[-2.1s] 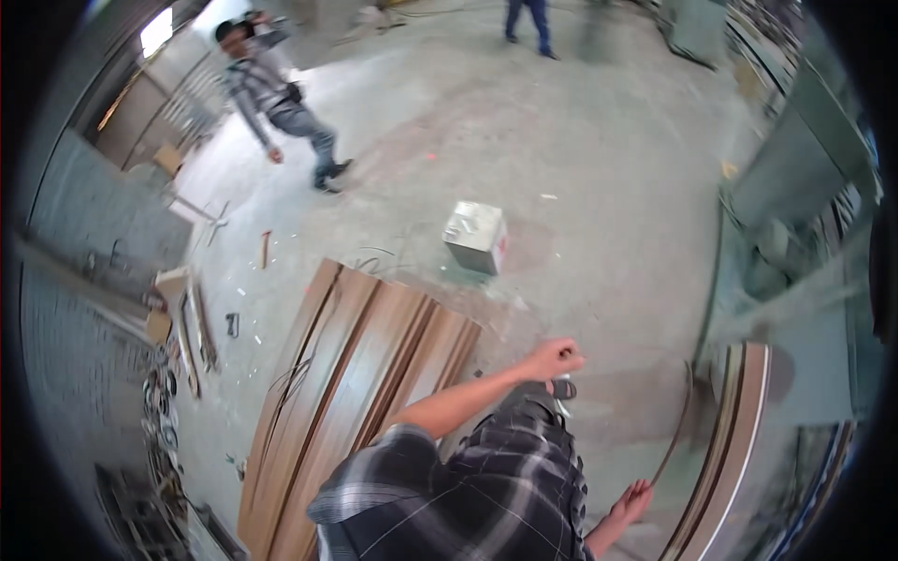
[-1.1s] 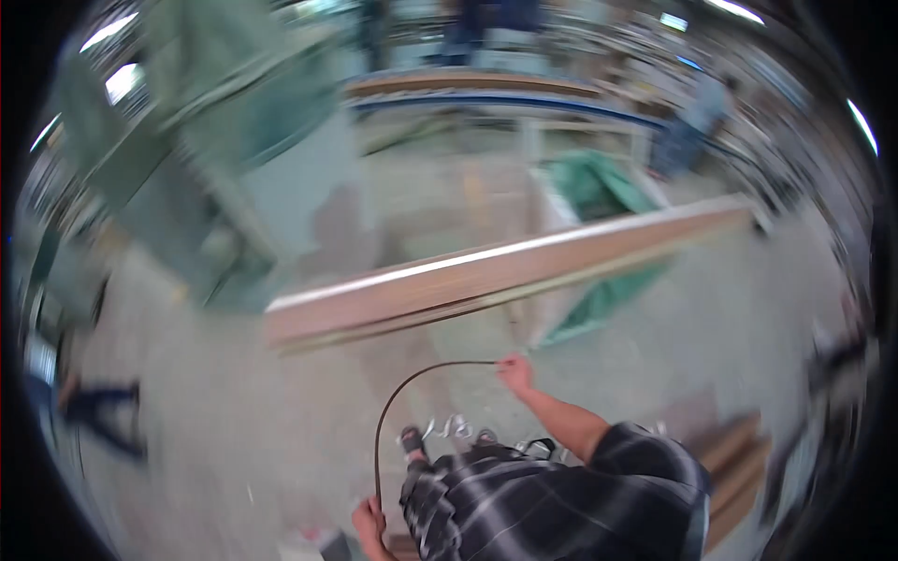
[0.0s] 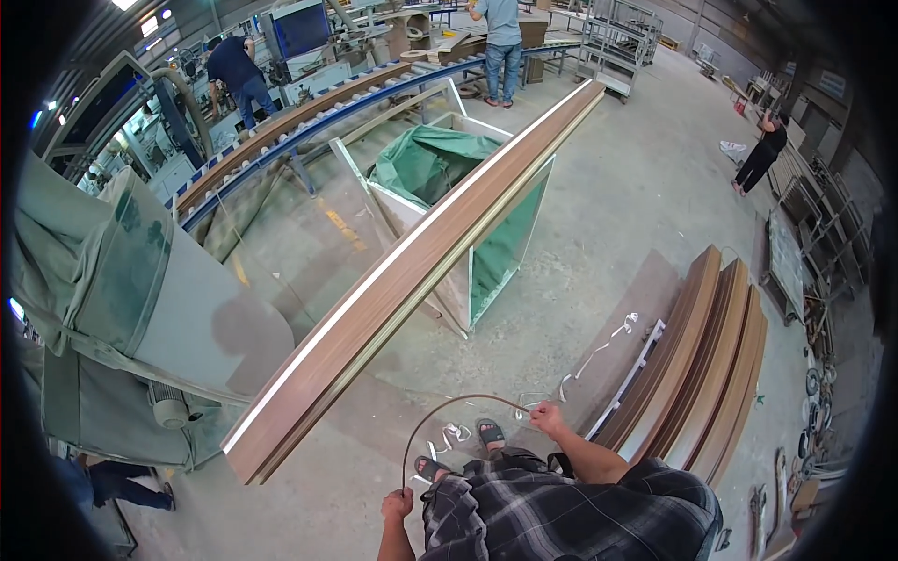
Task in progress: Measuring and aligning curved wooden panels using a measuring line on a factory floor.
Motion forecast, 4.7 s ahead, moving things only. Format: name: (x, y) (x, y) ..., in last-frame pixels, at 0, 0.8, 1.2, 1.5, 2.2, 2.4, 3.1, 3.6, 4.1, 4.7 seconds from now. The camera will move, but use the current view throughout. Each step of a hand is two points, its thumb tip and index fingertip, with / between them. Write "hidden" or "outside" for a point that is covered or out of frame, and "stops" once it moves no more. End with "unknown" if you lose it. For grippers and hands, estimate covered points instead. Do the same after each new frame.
thin brown edge banding strip: (441, 405) (440, 404) (443, 414) (466, 403) (589, 336) (612, 369) hidden hidden (572, 365) (521, 399)
left hand: (409, 488)/(405, 493) (411, 491)/(409, 495) (396, 495)/(403, 499) (400, 480)/(400, 487) (344, 371)/(325, 338) (342, 374)/(326, 340) (337, 374)/(327, 338) (333, 378)/(325, 338) (577, 384)/(573, 363) (576, 398)/(590, 370)
right hand: (528, 416)/(533, 415) (526, 415)/(530, 415) (538, 382)/(542, 383) (542, 334)/(545, 339) (584, 393)/(588, 392) (609, 447)/(617, 447) (598, 453)/(612, 453) (582, 391)/(594, 393) (584, 360)/(593, 357) (614, 380)/(624, 361)

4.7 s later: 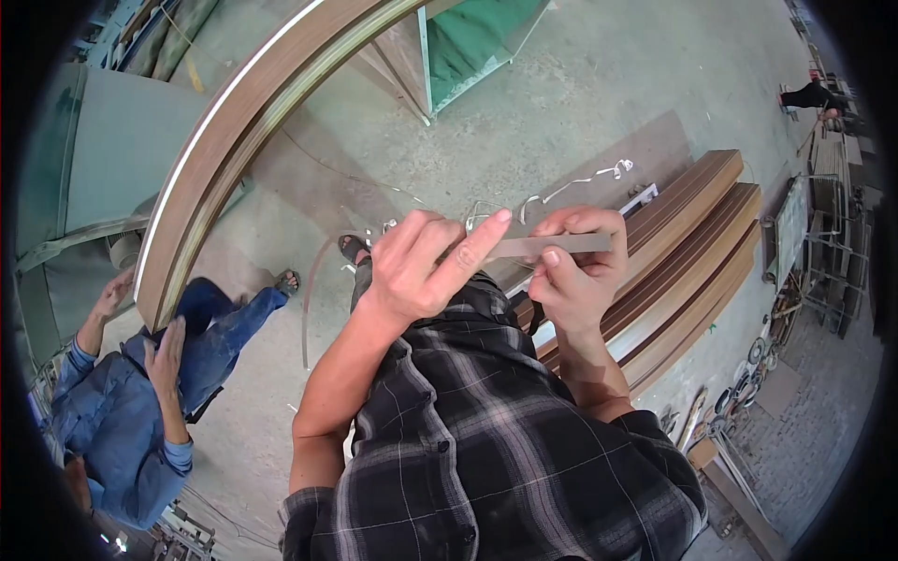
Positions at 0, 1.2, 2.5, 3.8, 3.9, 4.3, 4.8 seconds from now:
thin brown edge banding strip: (368, 233) (448, 231) (506, 400) (532, 359) (530, 349) (513, 314) (501, 291)
left hand: (475, 250)/(499, 217) (427, 261)/(424, 257) (337, 203)/(331, 204) (366, 134)/(363, 148) (359, 133)/(359, 148) (339, 143)/(353, 155) (349, 154)/(352, 161)
right hand: (536, 251)/(566, 226) (623, 118)/(619, 111) (623, 507)/(628, 502) (615, 479)/(618, 483) (620, 474)/(622, 481) (631, 457)/(637, 461) (702, 350)/(706, 348)

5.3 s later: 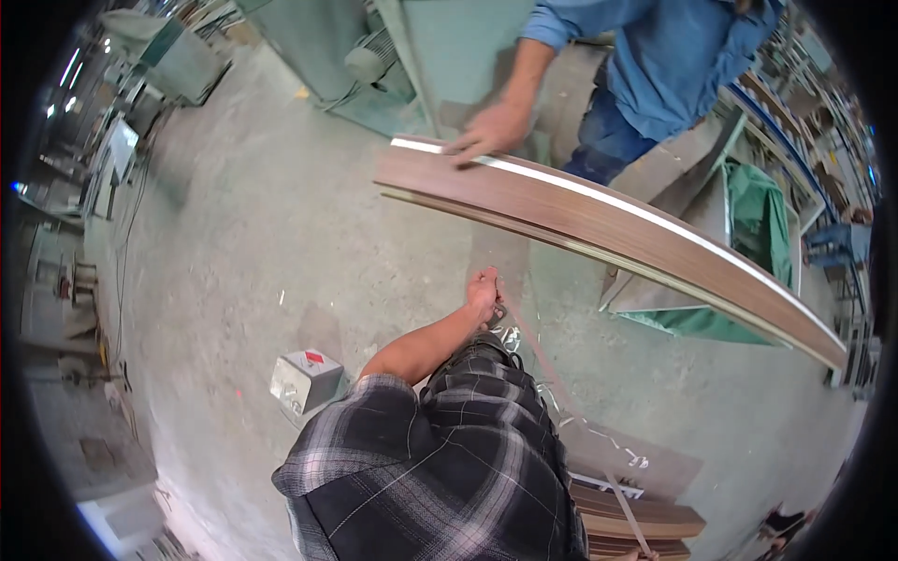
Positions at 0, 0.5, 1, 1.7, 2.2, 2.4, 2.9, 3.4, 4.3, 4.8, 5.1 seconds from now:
thin brown edge banding strip: (572, 410) (580, 390) (635, 441) (597, 429) (612, 406) (621, 404) (584, 388) (584, 390) (596, 386) (599, 387) (603, 376)
left hand: (494, 266)/(495, 274) (444, 269)/(446, 273) (547, 273)/(550, 255) (573, 242)/(590, 204) (567, 239)/(594, 198) (569, 241)/(598, 200) (471, 208)/(462, 167) (395, 146)/(394, 142) (405, 152)/(401, 138) (402, 147)/(394, 141) (403, 150)/(393, 142)
right hand: (670, 540)/(672, 537) (720, 507)/(719, 505) (727, 512)/(726, 503) (695, 495)/(693, 489) (695, 455)/(688, 450) (686, 450)/(683, 446) (689, 439)/(687, 433) (692, 420)/(688, 416) (685, 414)/(681, 411) (682, 403)/(675, 401) (682, 398)/(675, 396)

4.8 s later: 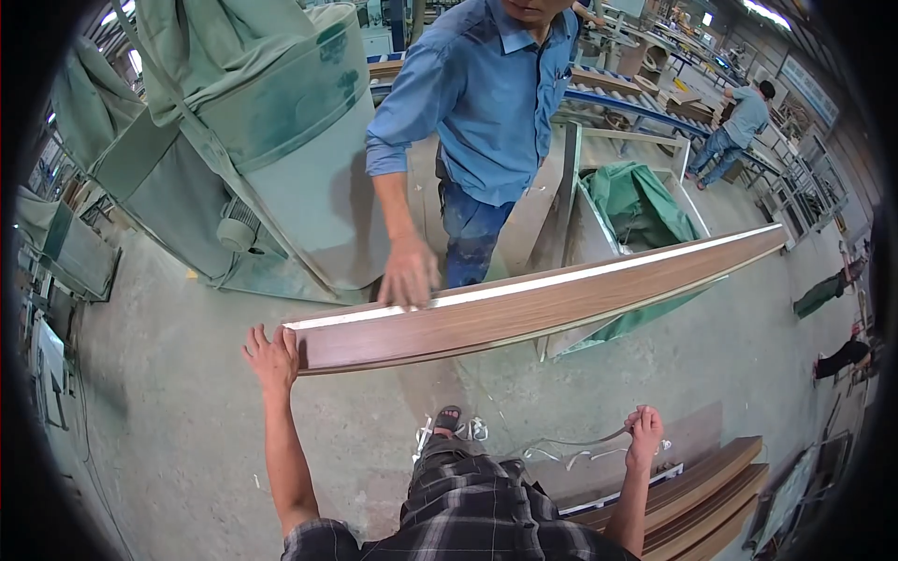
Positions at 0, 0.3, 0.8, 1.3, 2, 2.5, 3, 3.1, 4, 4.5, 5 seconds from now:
thin brown edge banding strip: (564, 442) (562, 433) (554, 444) (549, 449) (540, 443) (487, 446) (490, 436) (489, 441) (573, 448) (527, 428) (503, 425)
left hand: (287, 333)/(278, 328) (289, 336)/(278, 329) (294, 349)/(284, 340) (288, 343)/(280, 330) (343, 405)/(339, 409) (503, 438)/(501, 424) (493, 445)/(492, 438) (492, 451)/(489, 443) (476, 423)/(476, 415) (489, 429)/(493, 413) (454, 423)/(453, 406)
right hand: (648, 408)/(640, 410) (645, 405)/(637, 408) (641, 405)/(635, 406) (637, 403)/(629, 402) (624, 403)/(617, 404) (537, 411)/(530, 410) (515, 438)/(509, 431) (515, 438)/(510, 431) (694, 421)/(688, 415) (679, 410)/(674, 399) (698, 404)/(695, 391)

